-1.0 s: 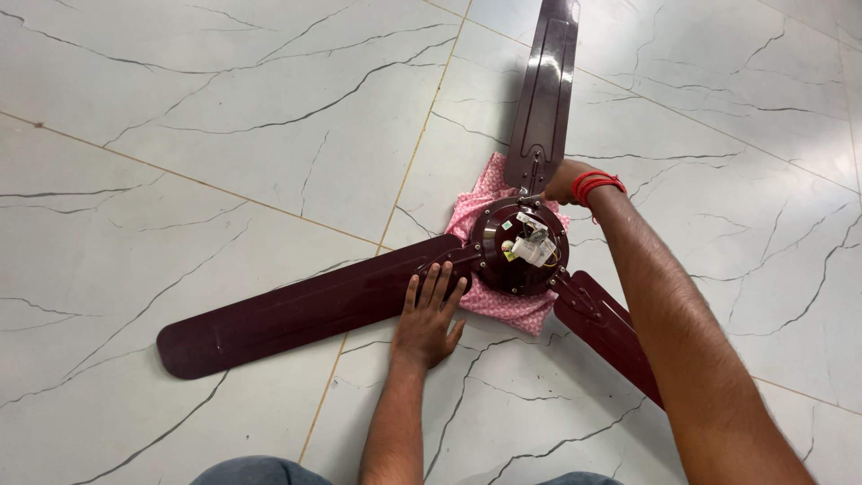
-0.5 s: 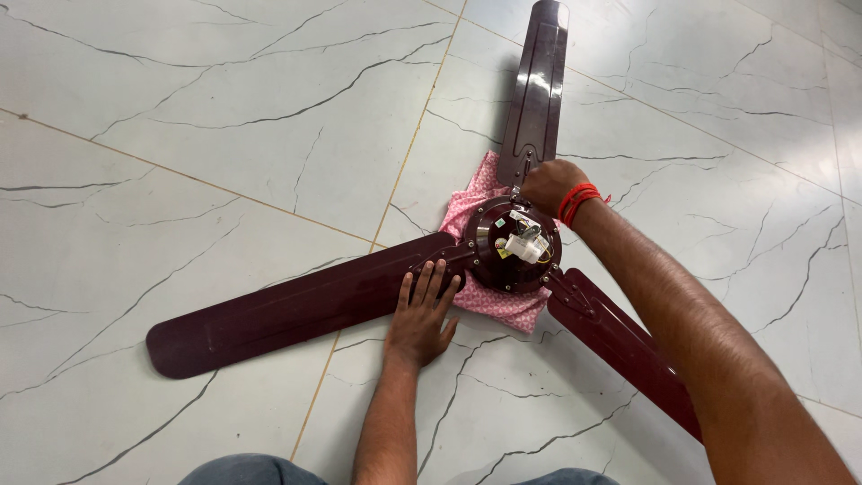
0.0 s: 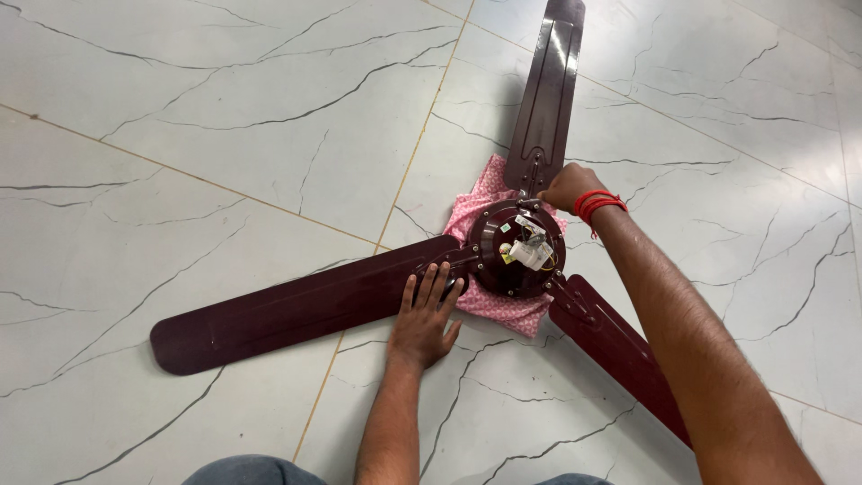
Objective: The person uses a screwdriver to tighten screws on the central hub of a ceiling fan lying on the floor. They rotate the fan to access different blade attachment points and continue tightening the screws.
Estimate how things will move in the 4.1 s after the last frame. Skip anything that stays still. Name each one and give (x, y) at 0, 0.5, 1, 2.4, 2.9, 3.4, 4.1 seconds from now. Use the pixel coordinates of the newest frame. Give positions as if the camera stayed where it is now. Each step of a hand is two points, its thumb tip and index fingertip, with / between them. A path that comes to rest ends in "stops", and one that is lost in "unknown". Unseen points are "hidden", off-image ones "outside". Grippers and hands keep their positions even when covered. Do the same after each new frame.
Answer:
small screwdriver with red cap: (536, 199) (531, 199) (526, 194) (590, 285) (588, 284) (590, 281) (582, 279)
left hand: (460, 325)/(461, 280) (460, 325)/(461, 280) (460, 325)/(462, 281) (452, 332)/(453, 288) (456, 330)/(457, 287) (451, 309)/(451, 256) (448, 324)/(451, 264)
right hand: (540, 196)/(553, 202) (534, 203)/(552, 199) (540, 201)/(559, 202) (580, 282)/(594, 273) (578, 282)/(600, 267) (585, 278)/(609, 259) (580, 278)/(599, 257)

